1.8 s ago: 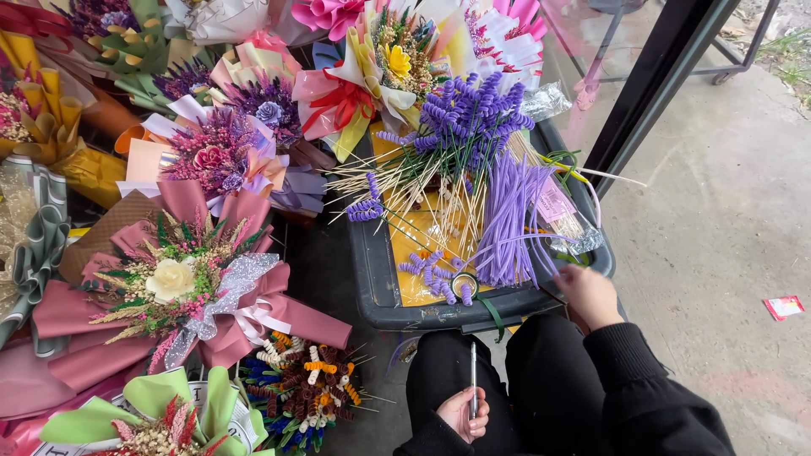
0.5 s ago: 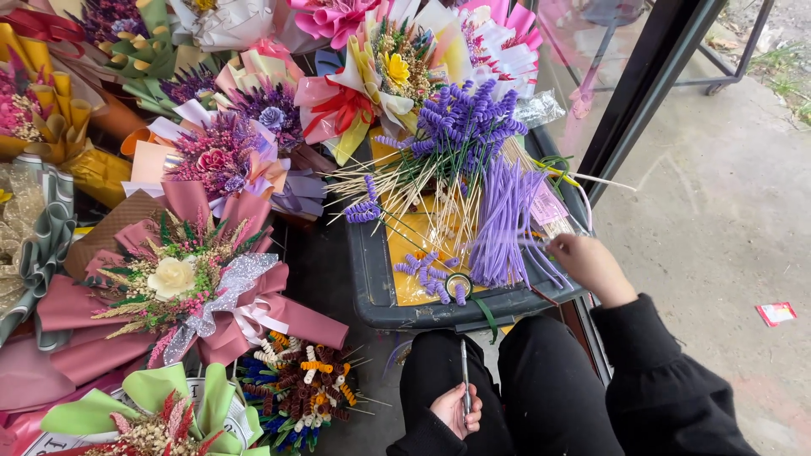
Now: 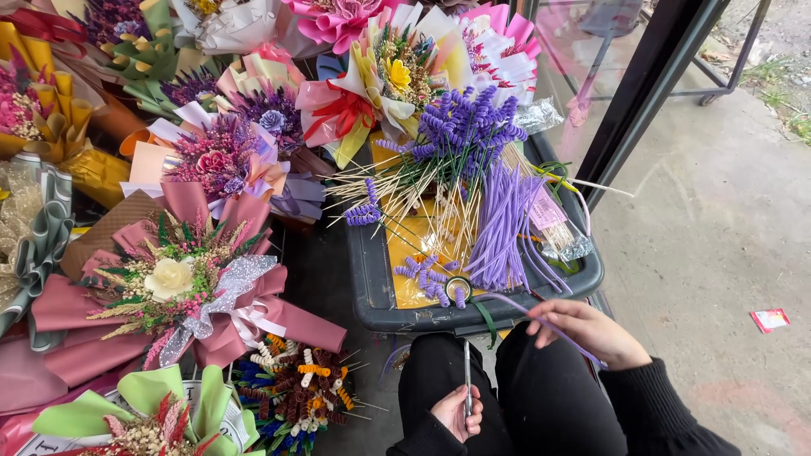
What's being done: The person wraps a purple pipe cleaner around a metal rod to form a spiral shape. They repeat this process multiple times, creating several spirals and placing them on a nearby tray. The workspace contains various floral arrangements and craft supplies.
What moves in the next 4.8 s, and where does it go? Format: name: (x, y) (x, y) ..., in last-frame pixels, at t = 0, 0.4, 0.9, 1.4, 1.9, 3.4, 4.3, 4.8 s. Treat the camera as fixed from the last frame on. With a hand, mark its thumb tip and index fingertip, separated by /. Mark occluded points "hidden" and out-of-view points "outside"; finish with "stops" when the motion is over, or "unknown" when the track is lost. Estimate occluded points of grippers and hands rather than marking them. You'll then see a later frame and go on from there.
thin metal rod: (468, 376) (457, 349) (451, 330) (457, 322) (466, 329) (488, 359) (490, 374) (517, 399)
purple pipe cleaner: (547, 324) (588, 341) (511, 335) (506, 349) (493, 354) (550, 333) (557, 329) (502, 383)
left hand: (470, 386)/(478, 394) (458, 363)/(465, 372) (453, 348)/(460, 345) (448, 340)/(466, 348) (451, 344)/(474, 348) (479, 357)/(479, 382) (481, 371)/(473, 397) (496, 392)/(483, 421)
right hand: (545, 316)/(526, 316) (564, 327)/(547, 313) (545, 351)/(537, 332) (533, 359)/(527, 350) (500, 365)/(498, 368) (486, 370)/(496, 367) (491, 376)/(500, 371) (500, 379)/(502, 378)

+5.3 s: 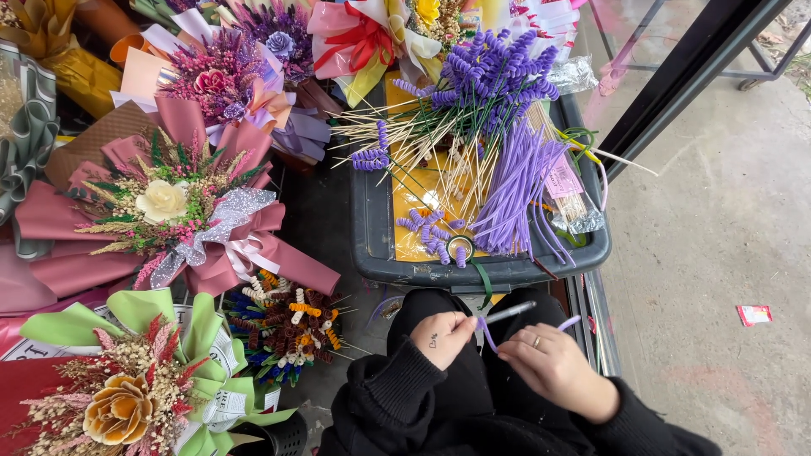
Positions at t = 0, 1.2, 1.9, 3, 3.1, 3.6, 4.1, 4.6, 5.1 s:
thin metal rod: (493, 318) (501, 322) (504, 333) (496, 318) (503, 327) (500, 345) (503, 323) (509, 350) (502, 311)
purple pipe cleaner: (489, 337) (496, 333) (496, 339) (486, 324) (488, 332) (491, 347) (490, 329) (498, 350) (494, 317)
left hand: (475, 319)/(461, 343) (480, 321)/(467, 351) (483, 332)/(462, 355) (472, 319)/(458, 348) (479, 326)/(462, 356) (478, 341)/(453, 360) (478, 323)/(464, 352) (486, 344)/(458, 363) (480, 319)/(465, 346)
right hand: (501, 354)/(502, 351) (517, 352)/(518, 352) (519, 358)/(524, 359) (507, 343)/(503, 337) (502, 343)/(498, 338) (514, 338)/(518, 336) (504, 341)/(499, 335) (514, 338)/(512, 340) (511, 319)/(515, 319)

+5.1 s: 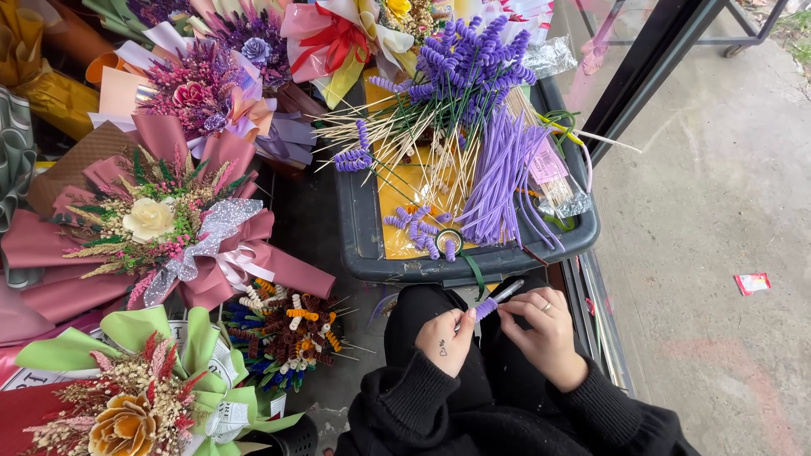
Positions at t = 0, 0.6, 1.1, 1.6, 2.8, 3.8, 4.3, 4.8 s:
thin metal rod: (493, 301) (515, 315) (515, 324) (528, 365) (511, 328) (502, 319) (502, 332) (494, 323)
purple pipe cleaner: (484, 308) (503, 324) (505, 332) (507, 366) (496, 333) (494, 324) (488, 338) (481, 331)
left hand: (472, 310)/(459, 338) (493, 321)/(488, 352) (496, 330)/(490, 361) (507, 364)/(504, 372) (489, 333)/(494, 352) (491, 335)/(487, 325) (491, 339)/(492, 352) (482, 334)/(492, 339)
right hand: (500, 309)/(504, 309) (515, 321)/(515, 314) (516, 329)/(510, 322) (516, 374)/(507, 359) (500, 338)/(501, 335) (505, 322)/(499, 314) (492, 343)/(485, 334) (486, 335)/(477, 328)

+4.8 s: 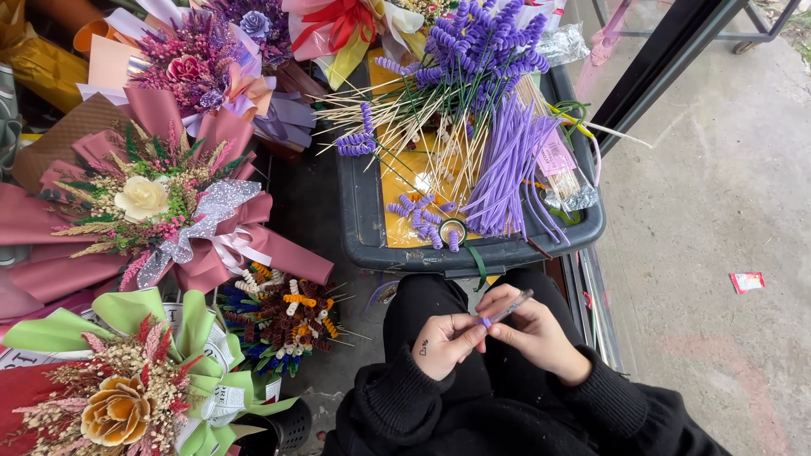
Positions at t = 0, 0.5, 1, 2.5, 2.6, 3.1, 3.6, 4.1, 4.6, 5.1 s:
thin metal rod: (498, 315) (473, 313) (453, 319) stops
purple pipe cleaner: (485, 323) (476, 303) (463, 271) hidden hidden hidden hidden hidden hidden hidden
purple pipe cleaner: hidden hidden hidden (551, 198) (551, 198) (551, 198) (551, 198) (539, 184) (569, 167) (548, 213)
purple pipe cleaner: hidden hidden hidden hidden hidden hidden hidden hidden (542, 252) (517, 253)
left hand: (486, 326)/(495, 332) (465, 310)/(491, 314) (443, 312)/(474, 329) (451, 326)/(454, 330) stops
right hand: (490, 328)/(481, 321) (472, 325)/(462, 303) (458, 290)/(450, 276) (552, 223)/(555, 222) (564, 220)/(561, 216) (599, 188)/(602, 182) (527, 223)/(532, 207) (535, 198)/(540, 193) (628, 119)/(618, 128) (500, 259)/(519, 248)

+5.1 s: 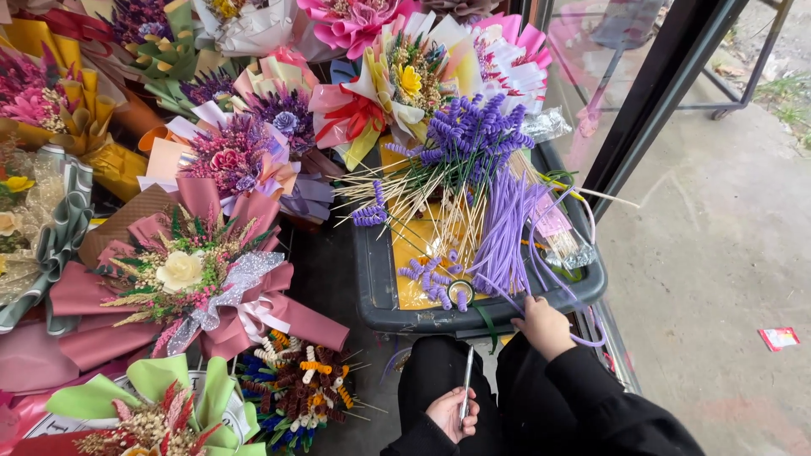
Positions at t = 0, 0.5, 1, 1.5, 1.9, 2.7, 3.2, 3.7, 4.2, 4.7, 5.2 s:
thin metal rod: (466, 384) (468, 385) (466, 384) (470, 355) (501, 335) (502, 344) (542, 417) (498, 358) (518, 381) (493, 367) (520, 389)
purple pipe cleaner: (553, 275) (532, 236) (551, 228) (558, 359) (538, 391) (502, 370) (547, 314) (563, 375) (558, 349) (571, 346) (502, 396)
purple pipe cleaner: (526, 314) (519, 310) (512, 305) stops
left hand: (469, 391)/(474, 395) (469, 389)/(477, 394) (467, 389)/(475, 393) (468, 370)/(471, 379) (486, 357)/(501, 372) (485, 357)/(489, 377) (519, 411)/(501, 439) (481, 361)/(481, 387) (494, 378)/(491, 407) (479, 364)/(475, 393) (498, 384)/(494, 414)
right hand: (512, 322)/(529, 310) (527, 243)/(534, 253) (557, 231)/(554, 233) (550, 349)/(535, 325) (523, 363)/(511, 359) (505, 378)/(496, 372) (508, 394)/(511, 393) (491, 380)/(489, 374) (505, 398)/(500, 400) (499, 378)/(502, 378) (492, 383)/(493, 389)

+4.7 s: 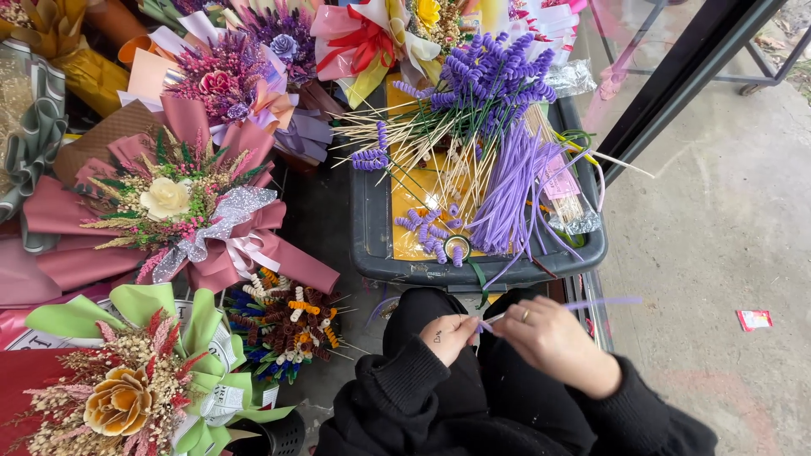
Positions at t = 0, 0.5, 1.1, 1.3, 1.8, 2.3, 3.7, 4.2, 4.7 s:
thin metal rod: (489, 320) (514, 343) (491, 312) (511, 341) (485, 306) (512, 353) (512, 343) (490, 309) (501, 335)
purple pipe cleaner: (570, 307) (495, 348) (482, 326) (490, 343) (474, 317) (498, 347) (495, 344) (477, 317) (488, 338)
left hand: (475, 317)/(468, 344) (493, 336)/(486, 364) (470, 310)/(461, 340) (489, 333)/(472, 362) (460, 304)/(450, 334) (493, 342)/(473, 369) (487, 336)/(468, 361) (464, 309)/(456, 340) (481, 328)/(463, 355)
right hand: (496, 331)/(499, 331) (489, 336)/(488, 341) (493, 341)/(490, 351) (490, 336)/(490, 345) (491, 341)/(488, 340) (507, 323)/(507, 324) (493, 327)/(488, 327) (496, 327)/(494, 326) (496, 324)/(499, 325)

